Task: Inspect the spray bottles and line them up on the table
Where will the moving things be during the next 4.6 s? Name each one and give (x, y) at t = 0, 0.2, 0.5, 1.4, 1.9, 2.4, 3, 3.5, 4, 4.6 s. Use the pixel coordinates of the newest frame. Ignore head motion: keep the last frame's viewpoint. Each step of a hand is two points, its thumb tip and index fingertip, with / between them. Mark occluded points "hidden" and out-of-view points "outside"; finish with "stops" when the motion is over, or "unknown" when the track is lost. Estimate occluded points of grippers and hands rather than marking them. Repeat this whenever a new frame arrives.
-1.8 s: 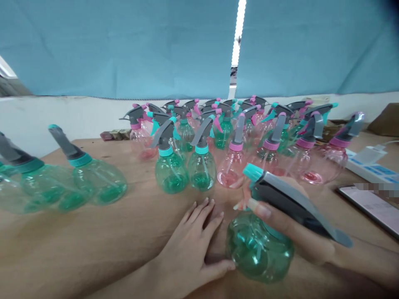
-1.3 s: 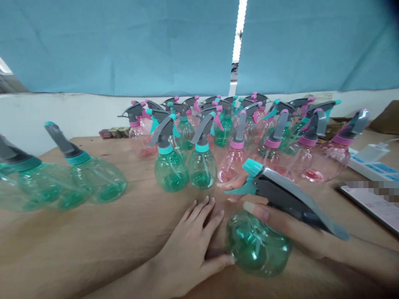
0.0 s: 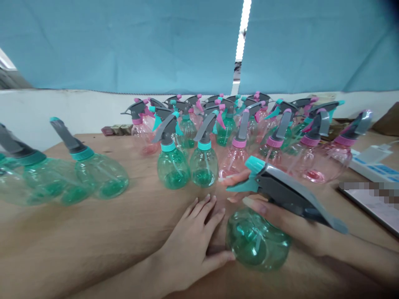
left hand: (235, 259)/(226, 211) (235, 258)/(228, 211) (235, 254)/(231, 210) (231, 250)/(226, 210) stops
right hand: (244, 204)/(225, 194) (245, 208)/(227, 204) (247, 208)/(233, 199) (245, 200)/(227, 186) (238, 199)/(225, 171) (240, 204)/(224, 179) (246, 206)/(236, 213) (251, 209)/(249, 223) unknown

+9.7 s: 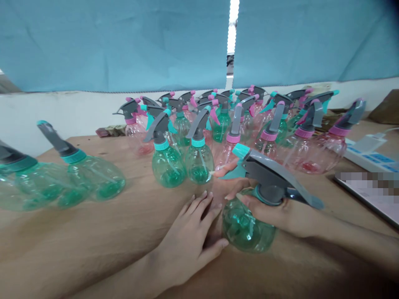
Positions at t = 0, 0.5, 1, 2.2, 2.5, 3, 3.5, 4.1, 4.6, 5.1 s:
green spray bottle: (252, 214) (252, 214) (256, 215) (212, 224) (176, 224) (126, 202) (130, 183) (133, 173) (133, 171) (133, 167)
left hand: (227, 242)/(223, 206) (227, 243)/(222, 206) (226, 242)/(221, 207) (223, 269)/(204, 195) (184, 266)/(171, 206) (126, 231)/(120, 197) (112, 222)/(119, 203) (119, 224)/(125, 206) (117, 224)/(125, 212) (116, 225)/(126, 210)

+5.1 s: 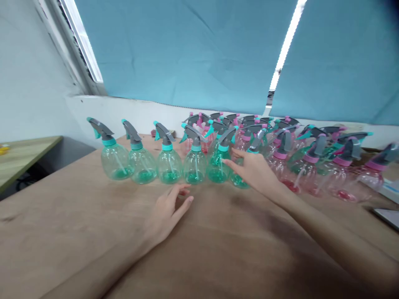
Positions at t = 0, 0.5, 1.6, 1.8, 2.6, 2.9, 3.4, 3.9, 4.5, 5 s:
green spray bottle: (219, 160) (220, 160) (253, 211) (269, 212) (295, 199) (295, 196) (299, 194) stops
left hand: (191, 196)/(191, 189) (189, 195)/(189, 190) (248, 245)/(238, 194) (267, 246)/(259, 199) (269, 233)/(257, 197) (257, 224)/(252, 200) (253, 221)/(250, 201) stops
right hand: (225, 159)/(228, 157) (213, 157)/(224, 154) (273, 200)/(256, 180) (287, 196)/(274, 172) (279, 176)/(272, 173) (281, 175)/(273, 173) (290, 173)/(290, 184) (286, 177)/(275, 172) (287, 177)/(276, 172) (289, 174)/(273, 169)

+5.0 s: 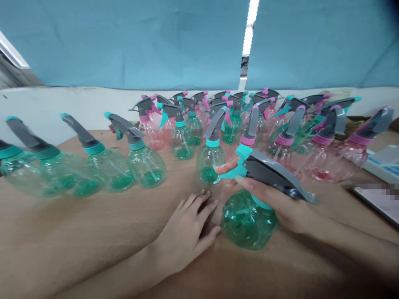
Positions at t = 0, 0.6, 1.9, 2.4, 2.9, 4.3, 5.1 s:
right hand: (238, 182)/(222, 173) (234, 184)/(220, 169) (236, 184)/(233, 188) (235, 185)/(220, 171) (235, 185)/(221, 172) (237, 181)/(235, 189) (236, 187)/(221, 174)

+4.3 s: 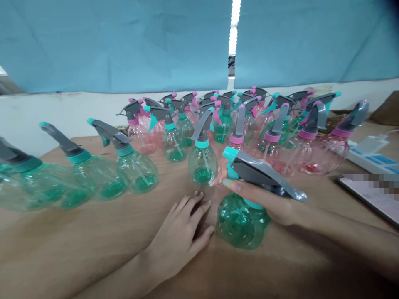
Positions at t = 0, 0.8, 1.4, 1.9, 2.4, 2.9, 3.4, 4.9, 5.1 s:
right hand: (224, 183)/(223, 190) (223, 189)/(209, 176) (222, 188)/(215, 180) (222, 188)/(208, 173) (222, 188)/(208, 173) (224, 188)/(212, 177) (225, 185)/(228, 186) (224, 190)/(214, 176) (224, 190)/(215, 176)

